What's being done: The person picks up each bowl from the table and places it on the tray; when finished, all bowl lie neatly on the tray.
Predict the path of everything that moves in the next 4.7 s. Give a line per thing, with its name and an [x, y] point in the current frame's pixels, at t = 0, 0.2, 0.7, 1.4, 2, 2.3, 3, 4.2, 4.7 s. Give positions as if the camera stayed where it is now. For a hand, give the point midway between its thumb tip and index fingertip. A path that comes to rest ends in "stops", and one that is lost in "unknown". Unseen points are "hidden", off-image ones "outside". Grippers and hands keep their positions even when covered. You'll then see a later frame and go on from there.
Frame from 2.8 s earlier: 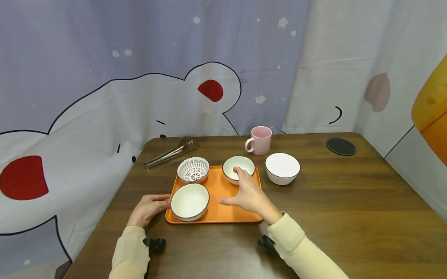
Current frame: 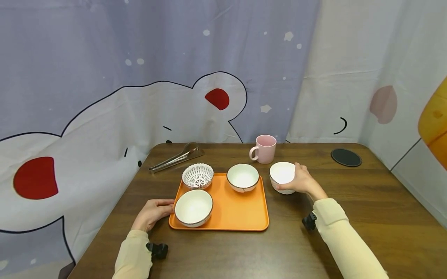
white bowl with dark rim: [284, 177] [284, 178] [283, 177] [284, 181] [280, 185] [274, 188] [257, 199] [240, 203] [241, 205]
right hand: [283, 174] [282, 174] [282, 175] [282, 179] [278, 185] [272, 189] [256, 199] [240, 201] [239, 203]

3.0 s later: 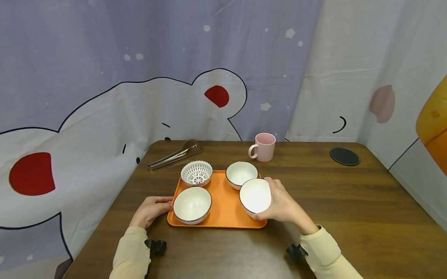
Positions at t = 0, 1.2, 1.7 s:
white bowl with dark rim: [256, 198] [239, 201] [240, 203]
right hand: [255, 197] [239, 199] [238, 201]

